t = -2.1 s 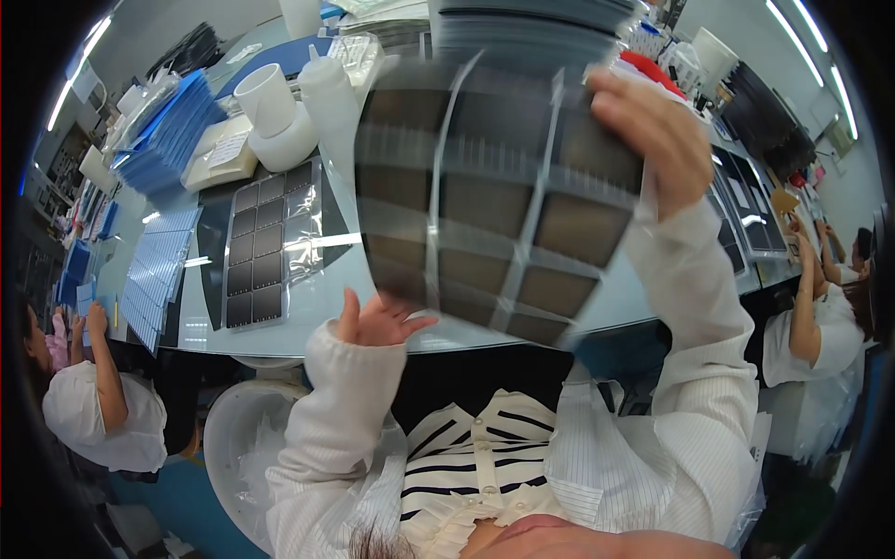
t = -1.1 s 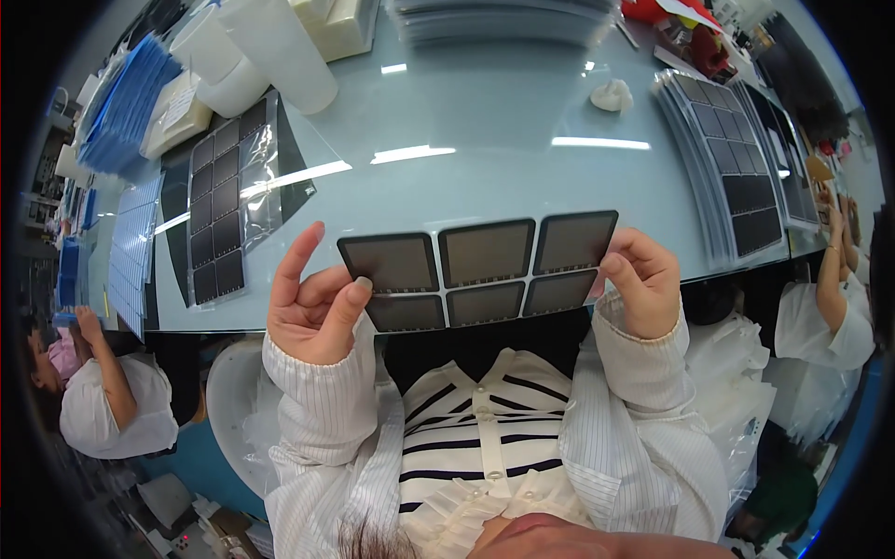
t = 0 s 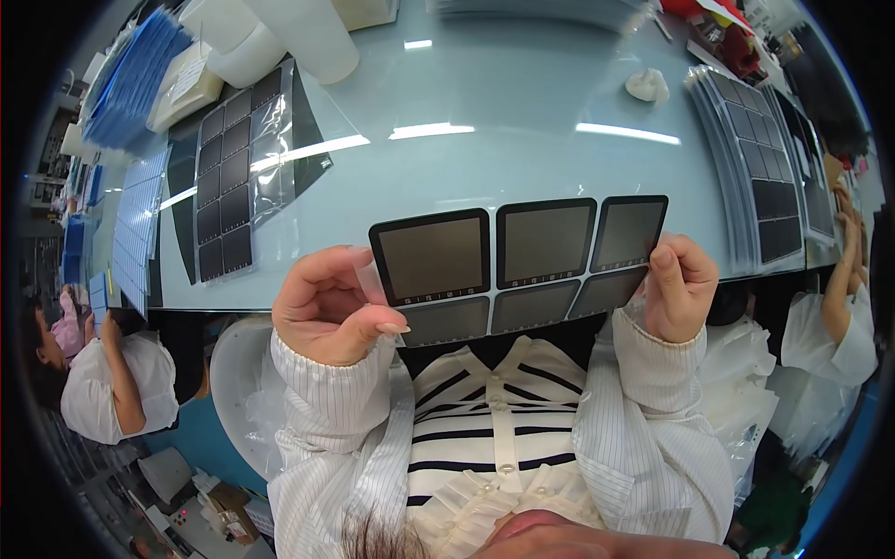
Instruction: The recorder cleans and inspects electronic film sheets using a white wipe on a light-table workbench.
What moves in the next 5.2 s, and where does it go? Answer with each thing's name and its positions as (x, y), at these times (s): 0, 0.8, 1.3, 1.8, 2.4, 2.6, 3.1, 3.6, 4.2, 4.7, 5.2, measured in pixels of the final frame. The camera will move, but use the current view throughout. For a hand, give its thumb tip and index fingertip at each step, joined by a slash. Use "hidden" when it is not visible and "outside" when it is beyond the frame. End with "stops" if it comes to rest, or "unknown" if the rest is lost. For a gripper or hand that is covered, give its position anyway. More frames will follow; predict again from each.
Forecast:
clear film sheet with fifteen dark panels: (534, 300) (484, 313) (453, 317) (484, 294) (482, 313) (499, 317) (531, 323) (573, 271) (532, 257) (476, 246) (455, 225)
left hand: (404, 322)/(355, 250) (330, 292)/(303, 241) (295, 290)/(277, 241) (322, 290)/(342, 262) (335, 288)/(313, 230) (355, 295)/(317, 224) (405, 314)/(351, 226) (412, 331)/(410, 292) (366, 306)/(357, 250) (311, 300)/(298, 241) (286, 296)/(282, 238)
right hand: (657, 251)/(646, 259) (624, 277)/(616, 288) (600, 284)/(592, 288) (653, 232)/(639, 230) (653, 211)/(641, 195) (663, 212)/(655, 195) (689, 210)/(678, 192) (744, 170)/(733, 142) (731, 157)/(716, 120) (702, 127)/(681, 84) (673, 58)/(647, 57)

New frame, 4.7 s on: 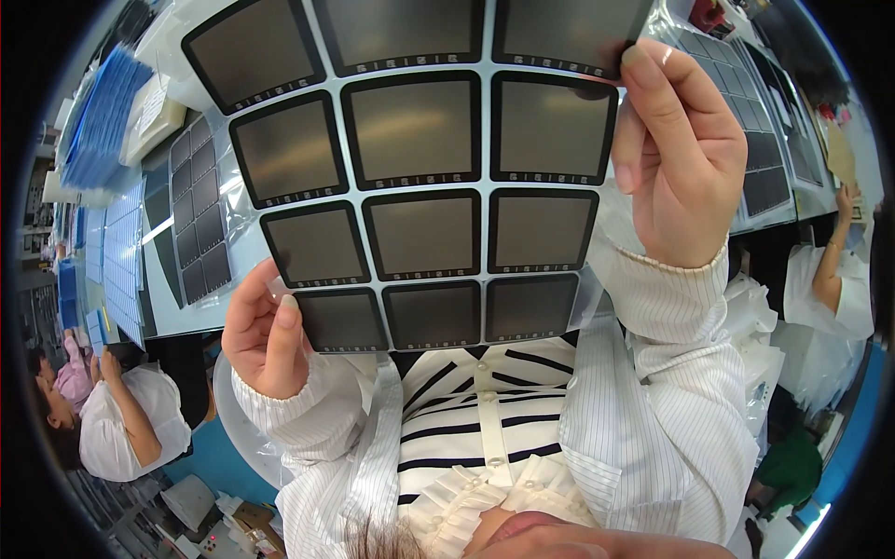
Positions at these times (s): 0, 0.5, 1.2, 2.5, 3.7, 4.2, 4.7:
clear film sheet with fifteen dark panels: (424, 233) (400, 214) (421, 129) (581, 44) (452, 88) (457, 162) (454, 175)
left hand: (284, 308)/(265, 252) (260, 308)/(250, 252) (291, 318)/(286, 274) (377, 288)/(356, 201) (308, 287)/(302, 226) (340, 310)/(337, 243) (339, 321)/(338, 251)
right hand: (655, 74)/(624, 32) (608, 5)/(582, 10) outside unknown

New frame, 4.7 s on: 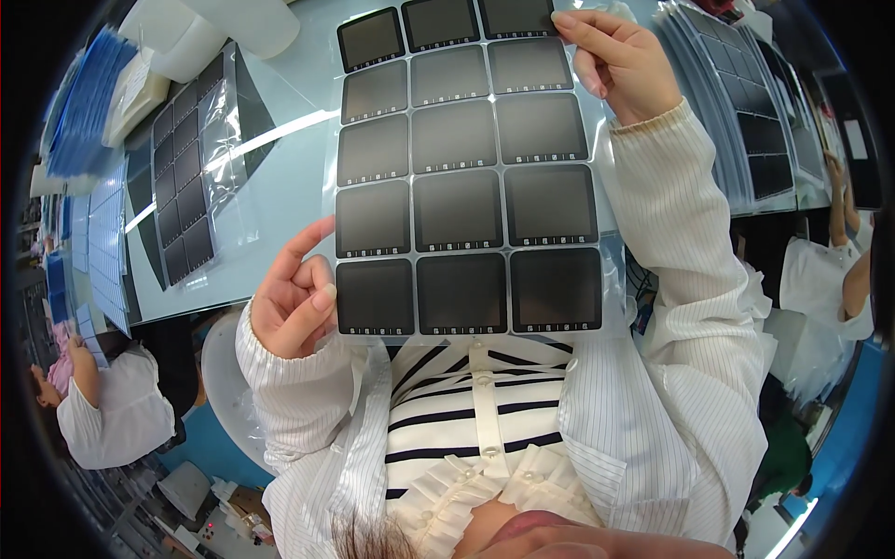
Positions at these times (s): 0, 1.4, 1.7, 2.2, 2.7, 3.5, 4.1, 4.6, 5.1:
clear film sheet with fifteen dark panels: (453, 137) (458, 192) (439, 121) (422, 101) (418, 89) stops
crumpled white wipe: hidden (617, 17) (617, 17) (609, 13) (587, 38) (526, 109) (490, 165) (469, 93) (433, 103)
left hand: (326, 295)/(325, 220) (367, 347)/(352, 262) (350, 263)/(312, 193) (325, 227)/(309, 181) (321, 222)/(320, 188) (323, 227)/(326, 176) (330, 227)/(321, 173) (334, 225)/(317, 170) (323, 233)/(314, 174)
right hand: (565, 16)/(554, 28) (560, 55)/(548, 66) outside/(513, 19) (599, 19)/(627, 8) (596, 2)/outside (512, 130)/(517, 105) (501, 180)/(494, 154) (455, 125)/(453, 94) (439, 121)/(442, 94)

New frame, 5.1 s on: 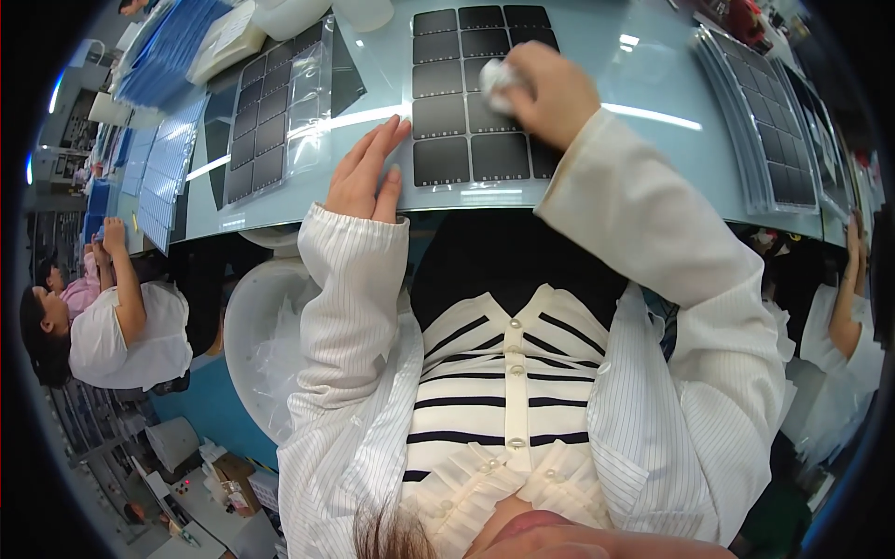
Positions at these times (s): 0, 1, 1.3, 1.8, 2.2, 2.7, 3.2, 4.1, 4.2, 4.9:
crumpled white wipe: (499, 85) (471, 136) (464, 139) (530, 93) (410, 164) (415, 166) (478, 72) (471, 142) (485, 107) (507, 169)
left hand: (390, 174)/(394, 121) (382, 177)/(387, 123) (380, 177)/(387, 124) (381, 176)/(386, 121) (378, 190)/(383, 125) (380, 186)/(379, 122) (386, 189)/(376, 120) (396, 166)/(400, 145) (395, 165)/(398, 144) (404, 193)/(396, 156)
right hand: (502, 103)/(506, 82) (493, 147)/(490, 125) (487, 143)/(481, 119) (531, 104)/(535, 85) (428, 170)/(431, 148) (435, 168)/(434, 147) (488, 92)/(485, 76) (494, 122)/(490, 103) (507, 100)/(506, 83) (549, 157)/(529, 134)

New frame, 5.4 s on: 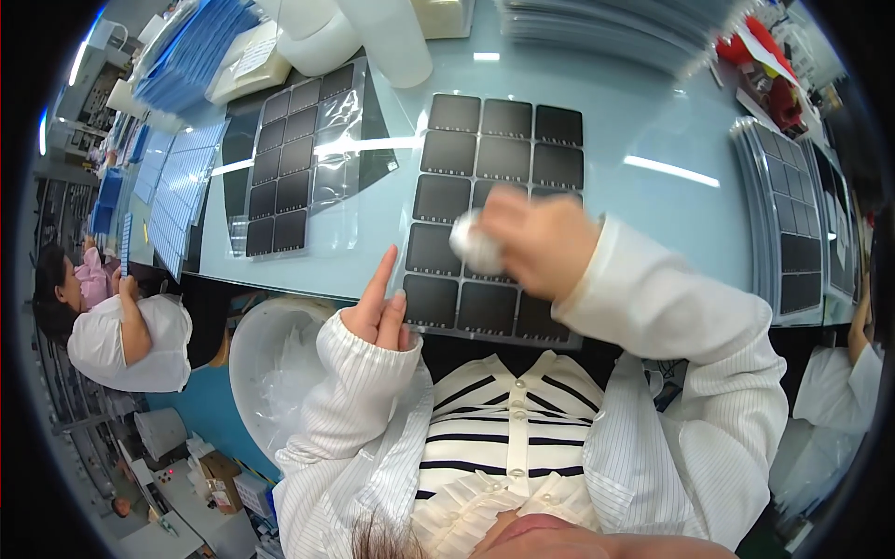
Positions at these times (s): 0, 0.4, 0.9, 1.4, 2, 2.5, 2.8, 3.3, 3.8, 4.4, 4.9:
crumpled white wipe: (477, 240) (479, 146) (436, 167) (456, 84) (487, 86) (488, 199) (495, 169) (501, 236) (583, 146) (547, 139) (511, 153)
left hand: (401, 301)/(388, 251) (400, 300)/(400, 251) (401, 299)/(399, 248) (401, 296)/(400, 245) (406, 294)/(405, 243) (412, 296)/(409, 245) (403, 302)/(404, 250) (397, 303)/(394, 252) (393, 305)/(390, 257) (395, 309)/(392, 260) (400, 318)/(393, 271)
right hand: (516, 234)/(496, 216) (494, 172)/(486, 155) (465, 158)/(463, 140) (449, 106)/(452, 86) (480, 106)/(485, 85) (523, 172)/(514, 154) (523, 177)/(521, 162) (538, 236)/(527, 216) (574, 188)/(573, 166) (557, 166)/(552, 146) (550, 151)/(536, 128)

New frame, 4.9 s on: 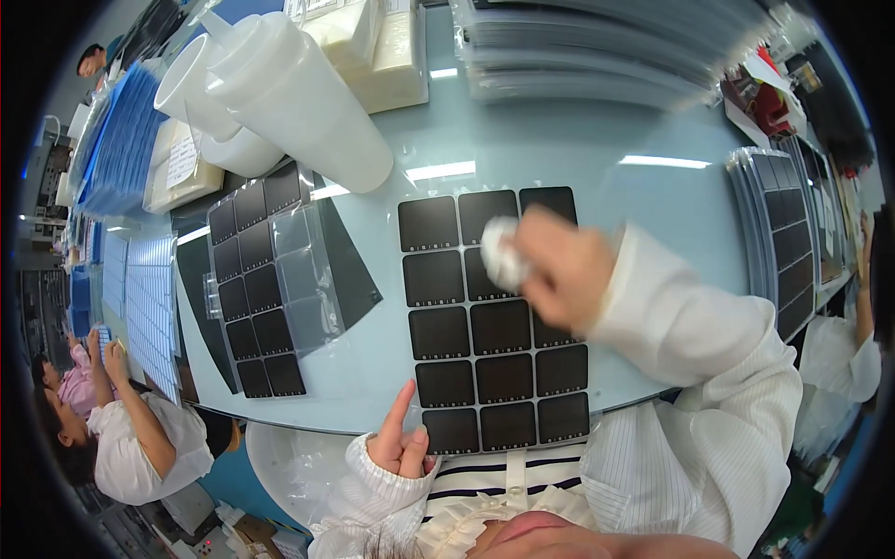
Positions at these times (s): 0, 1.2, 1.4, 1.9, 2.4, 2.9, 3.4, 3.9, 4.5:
clear film sheet with fifteen dark panels: (499, 326) (501, 310) (497, 312) (498, 306) (497, 310) (499, 319) (503, 336) (548, 339) (785, 238)
crumpled white wipe: (503, 253) (408, 289) (492, 258) (431, 366) (474, 372) (639, 294) (671, 237) stops
left hand: (419, 434)/(399, 386) (416, 416)/(392, 369) (415, 418)/(388, 375) (414, 415)/(381, 379) (412, 423)/(368, 384) (419, 422)/(383, 378) (440, 436)/(420, 387) (502, 471)/(513, 435) (492, 434)/(501, 401)
right hand: (546, 243)/(529, 220) (422, 294)/(412, 276) (504, 259)/(498, 237) (452, 369)/(448, 350) (494, 370)/(491, 352) (641, 301)/(643, 280) (615, 436)/(609, 412) (633, 401)/(622, 419) (807, 310)/(796, 325)

